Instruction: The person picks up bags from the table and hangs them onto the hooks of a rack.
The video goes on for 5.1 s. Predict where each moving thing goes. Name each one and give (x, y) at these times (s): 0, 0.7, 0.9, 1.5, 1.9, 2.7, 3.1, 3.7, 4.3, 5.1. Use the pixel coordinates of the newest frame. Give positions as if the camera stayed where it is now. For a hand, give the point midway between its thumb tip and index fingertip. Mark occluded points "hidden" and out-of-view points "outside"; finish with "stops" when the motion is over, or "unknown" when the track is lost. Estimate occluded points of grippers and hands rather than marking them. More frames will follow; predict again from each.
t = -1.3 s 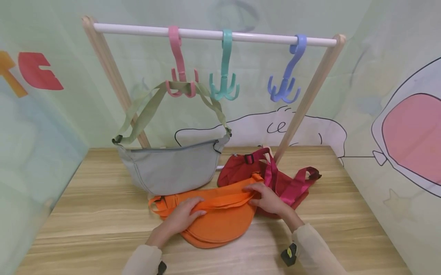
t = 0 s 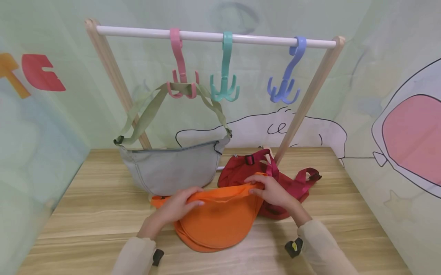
orange crossbody bag: (217, 222) (217, 222) (217, 222) (215, 223) (215, 223) (216, 224) (218, 223) (218, 220) (217, 212) (216, 197)
left hand: (198, 199) (197, 191) (196, 189) (194, 183) (193, 179) (192, 167) (189, 162) (189, 156) (187, 149) (187, 139)
right hand: (238, 186) (237, 177) (237, 176) (238, 171) (238, 168) (236, 154) (235, 148) (235, 141) (235, 134) (235, 121)

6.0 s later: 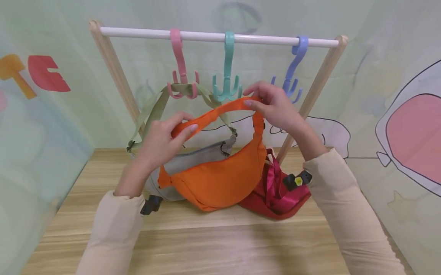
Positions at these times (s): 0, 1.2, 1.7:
orange crossbody bag: (216, 181) (216, 172) (214, 170)
left hand: (188, 126) (183, 110) (181, 100)
right hand: (236, 101) (234, 90) (232, 82)

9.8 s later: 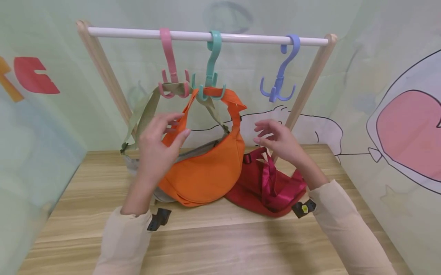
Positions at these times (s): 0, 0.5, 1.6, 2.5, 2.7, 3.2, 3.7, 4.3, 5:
left hand: (179, 124) (192, 133) (209, 157) (226, 178) (229, 180) (237, 185) (241, 189) (249, 192) (259, 196)
right hand: (246, 133) (251, 144) (266, 175) (272, 189) (272, 190) (271, 191) (271, 195) (274, 198) (278, 203)

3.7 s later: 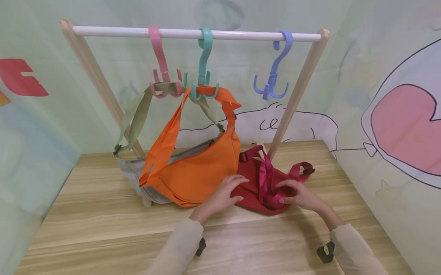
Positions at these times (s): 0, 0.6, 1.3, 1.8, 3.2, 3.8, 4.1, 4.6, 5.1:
left hand: (238, 188) (245, 191) (256, 194) (263, 196) (259, 199) (259, 199) (260, 199) (261, 200) (265, 199)
right hand: (268, 193) (271, 196) (275, 200) (276, 203) (280, 207) (281, 207) (281, 207) (283, 204) (284, 203)

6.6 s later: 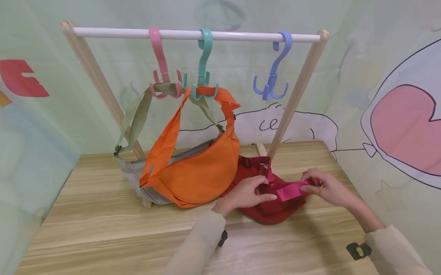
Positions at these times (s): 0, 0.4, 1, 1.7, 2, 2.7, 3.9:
left hand: (263, 192) (262, 187) (256, 181) (250, 174) (249, 171) (247, 160) (249, 139)
right hand: (291, 186) (289, 183) (287, 181) (292, 182) (297, 173) (303, 150) (309, 122)

